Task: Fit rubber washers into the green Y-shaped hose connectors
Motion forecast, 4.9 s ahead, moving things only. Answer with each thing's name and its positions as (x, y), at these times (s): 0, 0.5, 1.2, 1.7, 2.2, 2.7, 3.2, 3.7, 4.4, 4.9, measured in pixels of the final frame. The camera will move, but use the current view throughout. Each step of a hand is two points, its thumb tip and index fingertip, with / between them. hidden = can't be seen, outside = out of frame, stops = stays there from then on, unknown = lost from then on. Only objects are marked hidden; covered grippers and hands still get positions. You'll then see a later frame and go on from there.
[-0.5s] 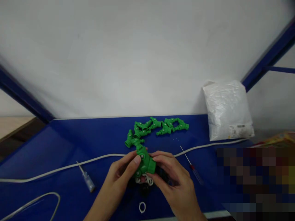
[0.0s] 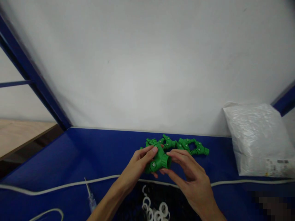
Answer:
green Y-shaped hose connector: (159, 160) (155, 158) (149, 152) (147, 152) (139, 145) (143, 148) (147, 154) (151, 160) (156, 164) (156, 167)
left hand: (159, 145)/(165, 148) (158, 147)/(162, 147) (148, 142)/(155, 140) (145, 141)/(153, 139) (137, 137)/(144, 133) (141, 139)/(149, 136) (145, 143)/(153, 141) (151, 147)/(159, 143) (159, 155)/(163, 148) (161, 155)/(163, 152)
right hand: (165, 166)/(166, 156) (165, 168)/(163, 159) (166, 174)/(163, 164) (159, 201)/(149, 186) (153, 203)/(141, 192) (185, 201)/(177, 195) (172, 205)/(165, 207) (165, 167)/(164, 163) (171, 163)/(167, 159) (172, 164)/(164, 159)

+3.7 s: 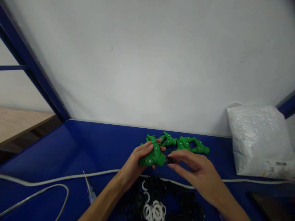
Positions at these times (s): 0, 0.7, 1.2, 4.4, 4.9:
green Y-shaped hose connector: (155, 157) (160, 162) (159, 165) (152, 162) (153, 162)
small black valve knob: (170, 160) (171, 157) (168, 157) (158, 154) (158, 154)
left hand: (155, 144)/(163, 140) (163, 152)/(166, 145) (164, 152)/(165, 149) (156, 146)/(165, 148) (157, 145)/(166, 148)
right hand: (169, 164)/(168, 161) (174, 160)/(171, 157) (175, 162)/(168, 156) unknown

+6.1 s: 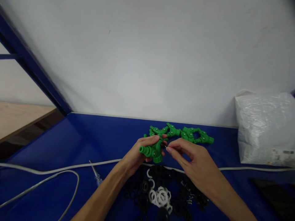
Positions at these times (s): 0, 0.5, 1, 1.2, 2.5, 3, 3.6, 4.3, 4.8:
green Y-shaped hose connector: (154, 152) (151, 151) (155, 150) (155, 149) (155, 151) (159, 155) (158, 151) (155, 142) (148, 140)
small black valve knob: (163, 145) (160, 145) (162, 144) (163, 143) (163, 144) (166, 147) (164, 143) (161, 138) (153, 132)
small silver screw: (166, 147) (163, 146) (165, 143) (165, 143) (163, 145) hidden hidden (161, 138) (153, 132)
left hand: (160, 136)/(167, 137) (158, 135)/(165, 137) (159, 134)/(168, 137) (160, 134)/(169, 137) (160, 135)/(166, 135) (163, 138)/(171, 139) (152, 127)/(162, 139) (157, 130)/(162, 129) (150, 127)/(155, 124)
right hand: (168, 147)/(167, 154) (162, 146)/(164, 154) (165, 142)/(164, 143) (166, 142)/(162, 140) (167, 145)/(166, 149) (166, 149)/(168, 142) (165, 143)/(164, 131) (189, 143)/(188, 138) unknown

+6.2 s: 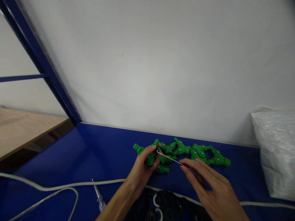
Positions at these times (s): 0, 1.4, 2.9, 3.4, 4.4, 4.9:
green Y-shaped hose connector: (150, 157) (150, 158) (152, 161) (152, 161) (152, 162) (156, 164)
small black valve knob: (157, 152) (157, 152) (160, 158) (160, 158) (160, 158) (164, 159)
red-handled screwdriver: (185, 165) (185, 166) (181, 161) (175, 162) (174, 163) (178, 166)
left hand: (156, 145)/(160, 147) (156, 146)/(157, 139) (150, 147)/(162, 145) (151, 148)/(162, 146) (150, 148)/(163, 147) (156, 150)/(163, 154)
right hand: (186, 170)/(180, 164) (186, 170)/(179, 163) (207, 173)/(180, 164) (209, 171)/(179, 166) (194, 161)/(178, 164) (196, 171)/(182, 170)

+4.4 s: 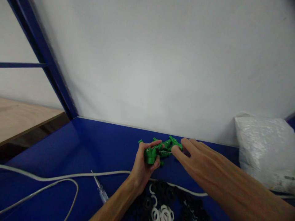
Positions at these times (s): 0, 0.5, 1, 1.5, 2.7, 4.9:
red-handled screwdriver: (172, 153) (173, 156) (174, 157) (175, 157) (175, 160) hidden
left hand: (149, 142)/(161, 142) (155, 144)/(161, 147) stops
right hand: (188, 151)/(174, 154) (189, 160)/(178, 160) (192, 161)/(178, 161) (190, 162)/(177, 159) (189, 164)/(180, 167) unknown

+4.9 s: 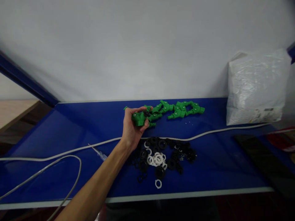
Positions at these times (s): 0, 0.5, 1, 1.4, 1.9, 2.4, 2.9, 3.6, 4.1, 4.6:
green Y-shaped hose connector: (139, 118) (139, 119) (144, 117) (145, 116) (143, 116) (145, 116) (145, 116) (149, 118) (151, 120) (156, 119)
small black valve knob: (147, 114) (147, 114) (153, 114) (153, 115) (152, 115) (155, 115) (155, 118) (159, 120) (161, 122) hidden
red-handled screwdriver: hidden hidden (216, 153) (204, 158) (217, 155) (200, 130) (180, 111) stops
small black valve knob: hidden hidden hidden (193, 156) (200, 150) (186, 128) (165, 112) (168, 109) (170, 110) (166, 113)
left hand: (138, 108)/(145, 109) (137, 107)/(147, 109) (139, 107)/(149, 110) (144, 106)/(151, 111) (141, 106)/(150, 110) (143, 104)/(150, 110) (141, 103)/(153, 112) (147, 107)/(154, 108) (151, 108)/(156, 111) (157, 111)/(158, 112)

